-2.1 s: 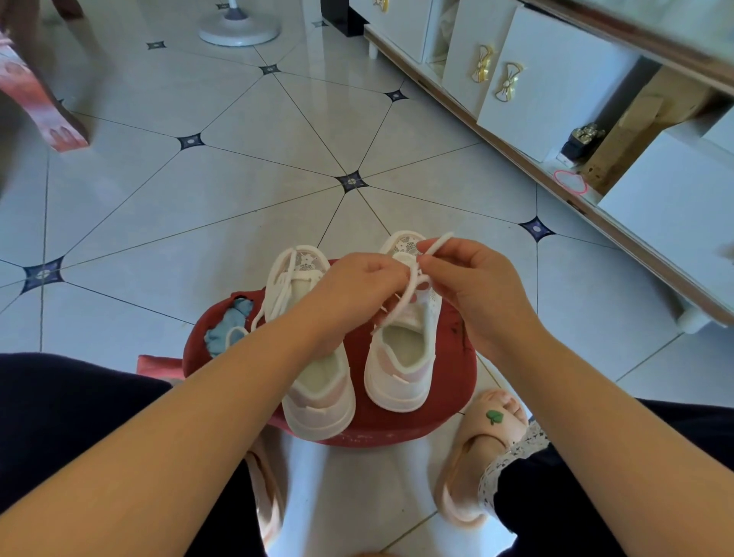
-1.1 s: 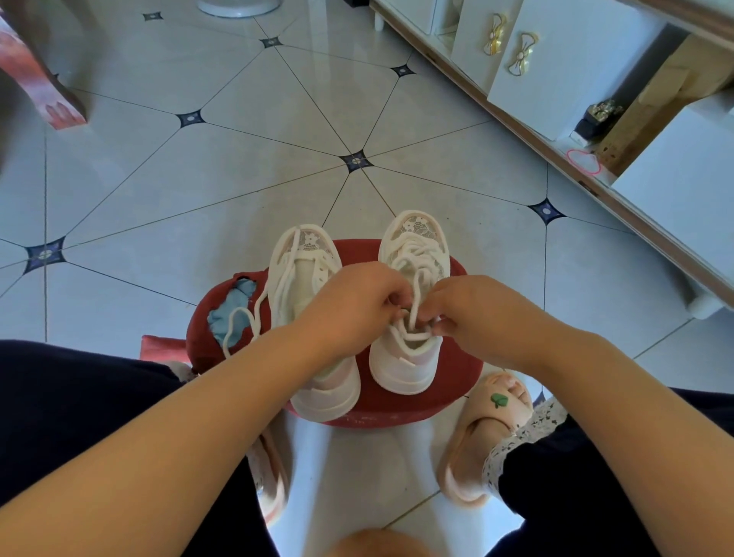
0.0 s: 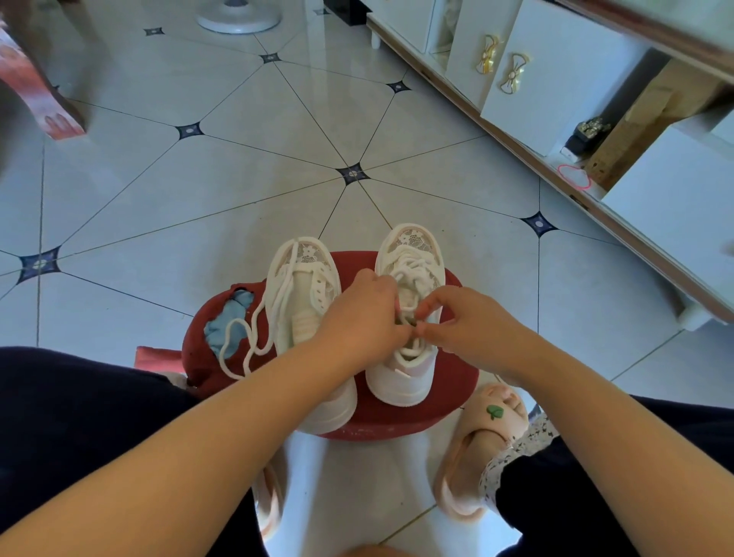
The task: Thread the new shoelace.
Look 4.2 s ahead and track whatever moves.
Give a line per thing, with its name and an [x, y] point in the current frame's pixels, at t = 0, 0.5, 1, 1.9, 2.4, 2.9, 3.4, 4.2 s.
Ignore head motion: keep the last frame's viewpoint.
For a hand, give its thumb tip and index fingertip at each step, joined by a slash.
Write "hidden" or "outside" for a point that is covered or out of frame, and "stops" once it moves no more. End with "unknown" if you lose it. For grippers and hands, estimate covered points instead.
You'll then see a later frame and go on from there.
white sneaker: [407, 315] [422, 309] [427, 309] [416, 306] stops
white shoelace: [265, 312] [265, 312] [231, 361] [253, 324] [179, 255] [140, 193] [161, 217] [134, 107]
left hand: [416, 324]/[398, 305] [398, 298]/[409, 304] [323, 252]/[329, 253] [263, 349]/[270, 346] [188, 264]/[195, 241] [97, 152]/[107, 124] [139, 136]/[142, 105] [320, 208]/[311, 211]
right hand: [409, 322]/[411, 311] [433, 295]/[445, 277] [438, 307]/[447, 278] [304, 276]/[277, 272] [292, 208]/[296, 193] [361, 70]/[337, 66] [291, 187]/[292, 208] [232, 57]/[207, 59]

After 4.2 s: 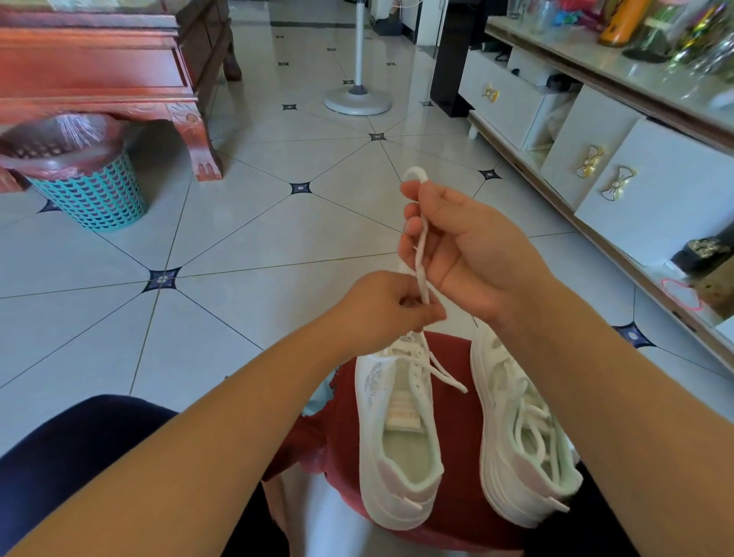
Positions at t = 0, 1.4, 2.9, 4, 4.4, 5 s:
white shoelace: [422, 276] [420, 353] [424, 328] [415, 327] [421, 330] [402, 325]
left hand: [449, 308]/[443, 311] [395, 320]/[393, 312] [403, 349]/[413, 342] [418, 343]/[411, 342] [410, 353]/[417, 339] [396, 350]/[400, 347]
right hand: [417, 186]/[400, 188] [425, 398]/[439, 403] [424, 347]/[429, 341] [407, 352]/[409, 348] [405, 364]/[410, 358] [439, 367]/[441, 373]

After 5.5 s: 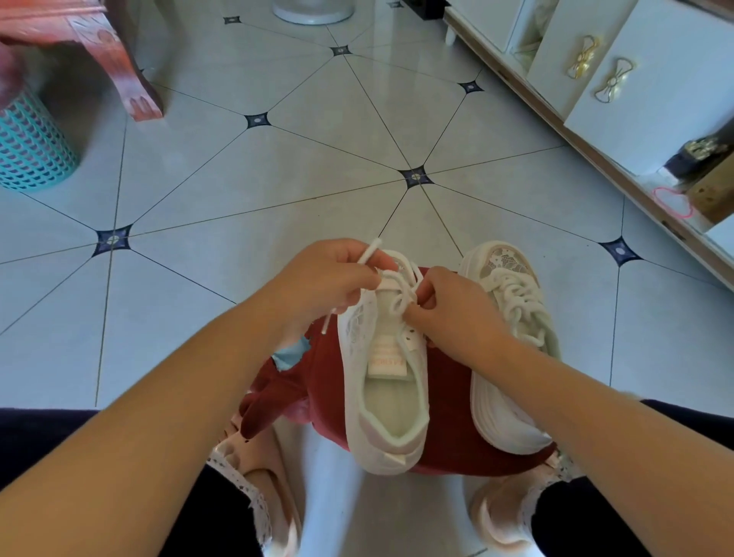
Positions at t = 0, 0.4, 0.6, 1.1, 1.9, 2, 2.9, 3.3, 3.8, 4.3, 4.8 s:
white shoelace: [390, 276] [404, 268] [402, 269] [324, 273] [356, 208] [370, 233] [357, 259] [350, 266] [371, 269] [369, 277] [372, 271]
left hand: [375, 283]/[396, 277] [408, 290]/[398, 293] [403, 294]/[393, 300] [341, 276]/[339, 277] [320, 190]/[342, 200] [341, 224]/[358, 221] [343, 266]/[344, 245] [327, 247]/[299, 216] [337, 275]/[348, 280] [342, 274]/[353, 284] [344, 272]/[354, 280]
right hand: [402, 301]/[416, 301] [405, 297]/[417, 301] [405, 303]/[414, 303] [409, 296]/[417, 299] [395, 300]/[420, 287] [394, 292]/[406, 262] [402, 261]/[376, 260] [363, 273]/[364, 276] [379, 295]/[382, 291] [372, 293]/[367, 291] [367, 293]/[359, 290]

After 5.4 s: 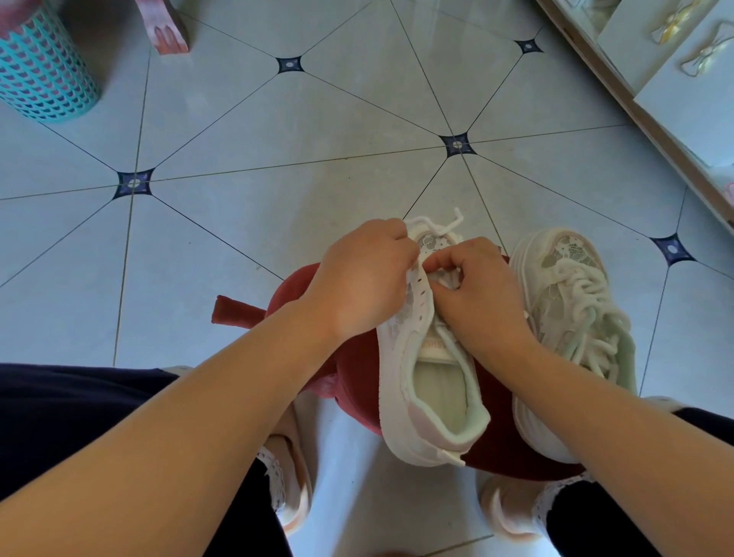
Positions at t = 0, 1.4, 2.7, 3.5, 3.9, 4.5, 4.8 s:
white shoelace: [427, 243] [427, 256] [484, 328] [433, 263] [492, 336] [425, 280] [429, 275]
left hand: [392, 261]/[396, 269] [394, 264]/[385, 273] [412, 277]/[409, 286] [417, 275]/[413, 286] [399, 267]/[396, 277] [410, 275]/[406, 283] [411, 275]/[406, 285]
right hand: [419, 275]/[422, 269] [453, 261]/[446, 262] [484, 297]/[482, 318] [439, 274]/[455, 290] [501, 355]/[518, 364] [419, 280]/[431, 269] [440, 271]/[443, 279]

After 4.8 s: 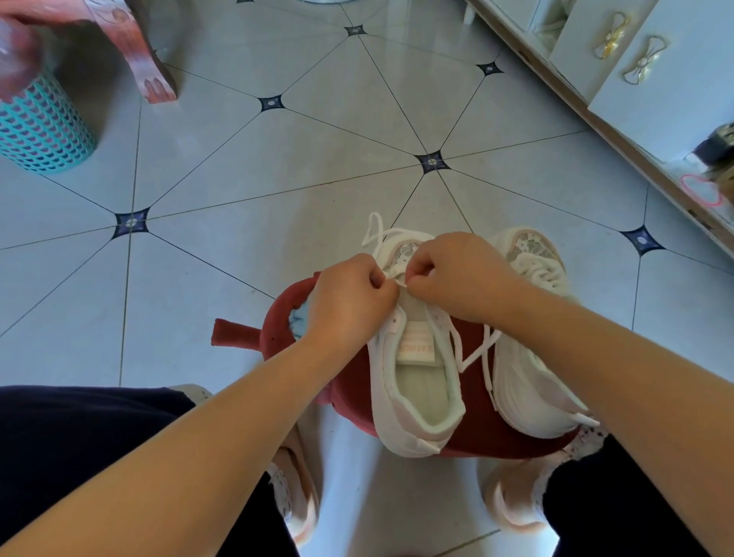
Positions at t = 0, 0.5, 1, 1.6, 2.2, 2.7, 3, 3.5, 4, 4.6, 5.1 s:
white sneaker: [414, 342] [409, 344] [410, 344] [407, 333] [382, 333] [400, 322] [400, 324] [405, 328] [401, 336] stops
white shoelace: [401, 276] [450, 365] [451, 308] [456, 326] [420, 408] [455, 312] [455, 344] [485, 334] [519, 312] [665, 412] outside
left hand: [387, 277]/[383, 287] [378, 278]/[377, 287] [384, 276]/[380, 287] [372, 274]/[368, 284] [360, 265]/[350, 280] [360, 262]/[360, 272] [369, 256]/[365, 268] [416, 266]/[406, 243] [493, 256]/[547, 268] [682, 437]/[717, 306] unknown
right hand: [410, 271]/[415, 279] [443, 373]/[455, 378] [434, 257]/[438, 262] [427, 277]/[454, 294] [399, 393]/[441, 400] [456, 232]/[462, 255] [435, 341]/[454, 337] [462, 307]/[486, 326] [532, 209]/[537, 247] [621, 206]/[610, 234] outside

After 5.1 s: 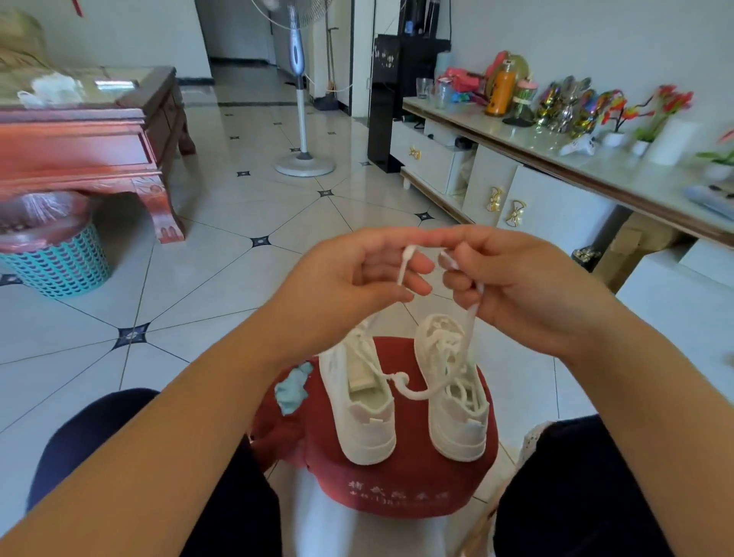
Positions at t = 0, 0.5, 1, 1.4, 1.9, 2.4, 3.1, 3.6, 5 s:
white sneaker: [358, 389] [358, 389] [358, 389] [358, 389] [357, 381] [357, 379] [358, 373] [359, 371] [353, 363]
white shoelace: [442, 339] [402, 247] [392, 332] [376, 362] [378, 373] [373, 384] [375, 382] [379, 364] [349, 307]
left hand: [402, 289]/[439, 241] [401, 168]/[412, 182] [381, 251]/[389, 266] [357, 254]/[368, 260] [359, 281]/[358, 282] [371, 338]/[372, 328] [369, 342]/[374, 333] [347, 320]/[347, 314] [347, 226]/[364, 227]
right hand: [445, 252]/[413, 243] [400, 154]/[393, 113] [376, 243]/[366, 227] [391, 249]/[381, 250] [354, 330]/[379, 339] [362, 336]/[367, 347] [358, 340]/[370, 345] [392, 315]/[399, 326] [332, 279]/[333, 283]

